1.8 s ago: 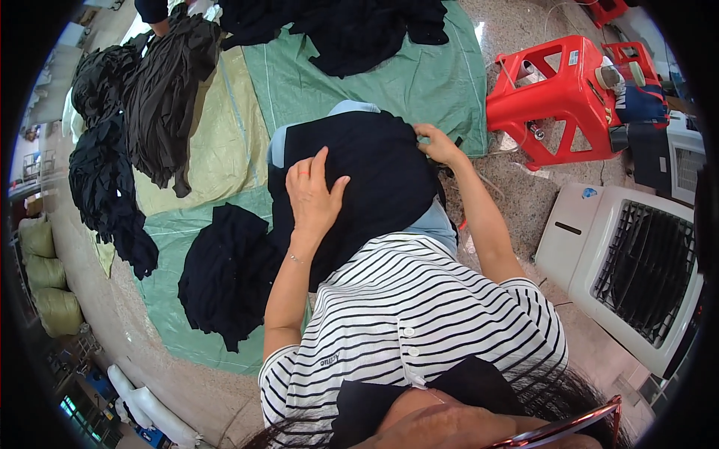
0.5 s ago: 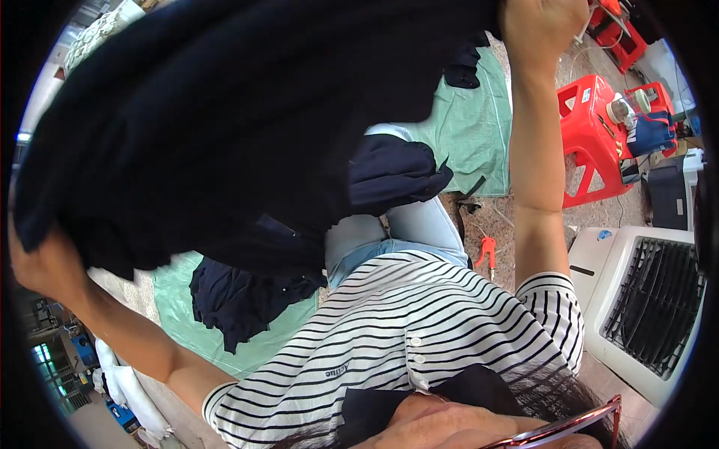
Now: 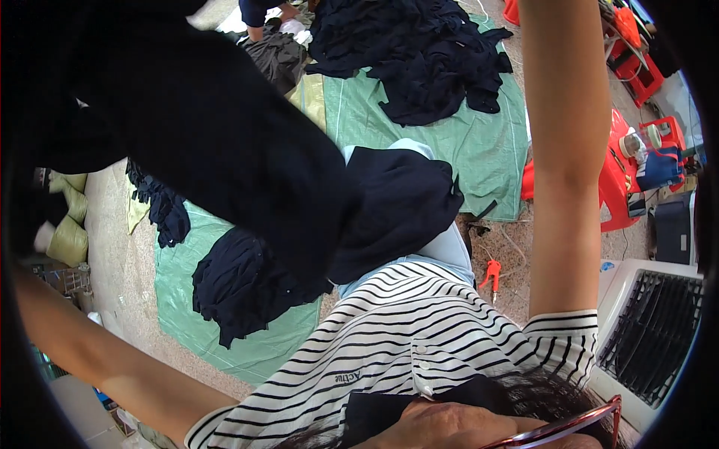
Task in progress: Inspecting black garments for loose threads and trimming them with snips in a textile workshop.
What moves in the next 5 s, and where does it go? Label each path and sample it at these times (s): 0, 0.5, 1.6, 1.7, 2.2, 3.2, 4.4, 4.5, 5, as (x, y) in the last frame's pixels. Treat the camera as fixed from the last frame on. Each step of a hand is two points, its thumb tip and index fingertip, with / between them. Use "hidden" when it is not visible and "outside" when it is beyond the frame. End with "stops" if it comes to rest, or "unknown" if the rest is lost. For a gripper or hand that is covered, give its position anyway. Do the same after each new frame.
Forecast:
dark navy buttoned garment: (253, 110) (198, 91) (383, 204) stops

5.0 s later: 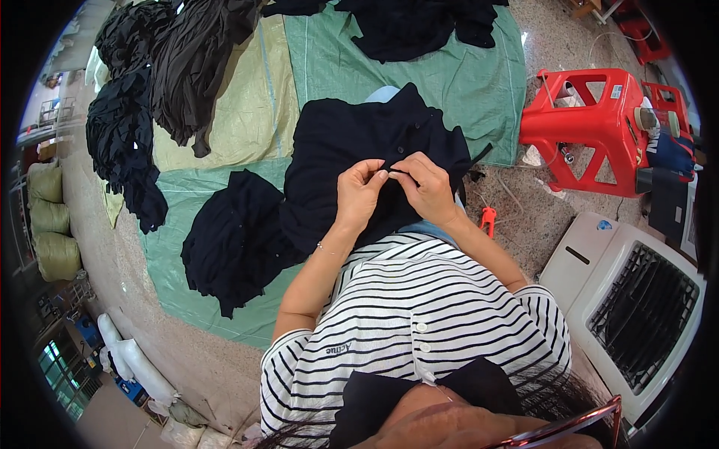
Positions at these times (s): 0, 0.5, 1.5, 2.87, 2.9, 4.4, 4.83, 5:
dark navy buttoned garment: (365, 166) (366, 168) (346, 178) (367, 166) stops
left hand: (386, 172)/(386, 163) (382, 177)/(385, 179) (399, 172)/(395, 180) (378, 179)/(379, 179) (378, 178)/(379, 178) (389, 171)/(386, 174) (392, 180)/(391, 186) (393, 183)/(391, 189)
right hand: (396, 174)/(398, 167) (392, 179)/(394, 173) (407, 176)/(402, 171) (385, 179)/(391, 180) (385, 180)/(392, 180) (399, 218)/(404, 205) (404, 194)/(407, 185) (404, 192)/(405, 184)

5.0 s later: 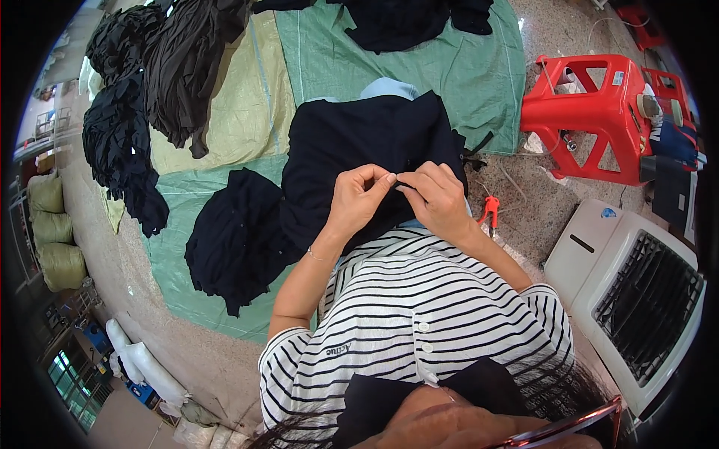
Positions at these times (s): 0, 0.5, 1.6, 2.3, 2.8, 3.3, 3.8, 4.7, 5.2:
left hand: (393, 178)/(392, 183) (392, 184)/(387, 186) (387, 182)/(390, 185) (394, 153)/(396, 162) (399, 164)/(399, 170) (398, 180)/(398, 181) (402, 191)/(380, 200) (397, 196)/(371, 209) (397, 199)/(372, 211)
right hand: (404, 187)/(405, 179) (406, 193)/(403, 183) (408, 185)/(410, 180) (394, 208)/(399, 200) (415, 189)/(414, 184) (409, 192)/(408, 186) (411, 195)/(410, 190) stops

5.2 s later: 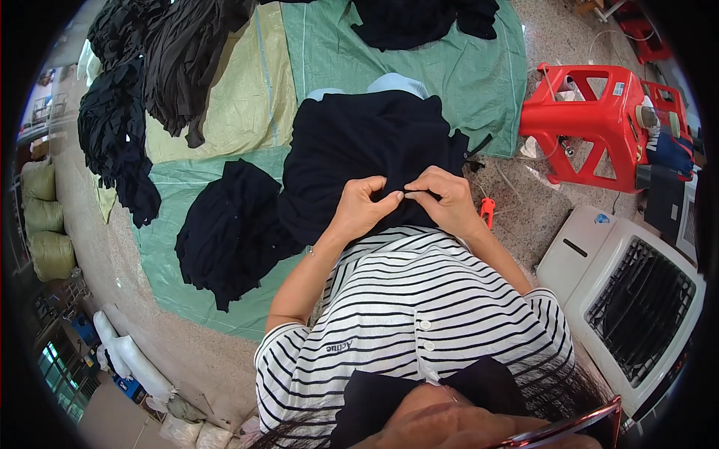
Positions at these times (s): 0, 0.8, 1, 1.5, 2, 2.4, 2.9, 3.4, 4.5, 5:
dark navy buttoned garment: (368, 161) (369, 158) (369, 157) (366, 154) (370, 158) (361, 157) (348, 157) (130, 183) stops
left hand: (400, 194)/(375, 204) (397, 184)/(395, 193) (393, 189)/(390, 193) (399, 189)/(374, 200) (395, 186)/(398, 182) (381, 169)/(385, 170) (211, 203)/(207, 185) (181, 165)/(179, 157) (385, 209)/(385, 198) (369, 214)/(374, 194)
right hand: (413, 194)/(411, 185) (406, 194)/(407, 186) (407, 194)/(407, 188) (405, 188)/(405, 182) (407, 177)/(408, 180) (386, 201)/(383, 149) (453, 148)/(445, 95) (440, 131)/(439, 114) (466, 151)/(466, 145) (462, 150)/(454, 135)

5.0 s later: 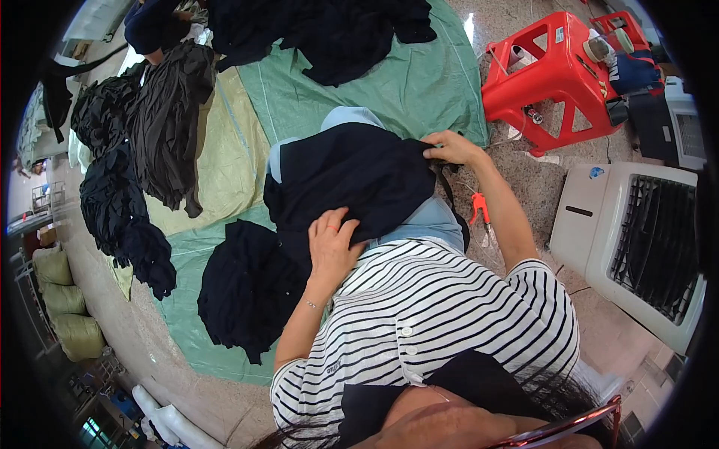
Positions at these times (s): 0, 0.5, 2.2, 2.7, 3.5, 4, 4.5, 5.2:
dark navy buttoned garment: (351, 189) (364, 289) (334, 172) (334, 172) (334, 175) (330, 184) (337, 177) (338, 182)
left hand: (355, 241)/(353, 221) (180, 377)/(186, 364) (332, 171)/(325, 176) (338, 184)/(341, 191) (342, 191)/(345, 198) (359, 202)/(357, 195) (350, 203)/(345, 196) (343, 203)/(343, 213)
right hand: (430, 156)/(420, 144) (512, 139)/(516, 171) (345, 201)/(346, 194) (347, 191)/(346, 185) (350, 199)/(349, 191) (360, 193)/(361, 191) (350, 195)/(354, 190) (344, 195)/(352, 196)

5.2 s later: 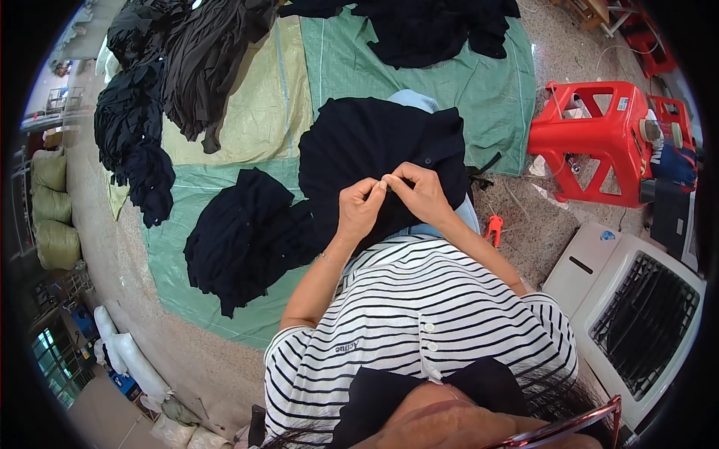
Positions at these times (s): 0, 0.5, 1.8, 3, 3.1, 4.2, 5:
left hand: (383, 185)/(379, 195) (408, 184)/(388, 179) (398, 186)/(395, 189) (410, 178)/(392, 170) (409, 182)/(391, 173) (404, 175)/(395, 184) (402, 187)/(398, 194)
right hand: (388, 178)/(394, 181) (398, 217)/(400, 210) (409, 194)/(411, 187) (416, 206)/(418, 199) (412, 209)/(414, 201) (414, 201)/(415, 193) (414, 199)/(415, 188)

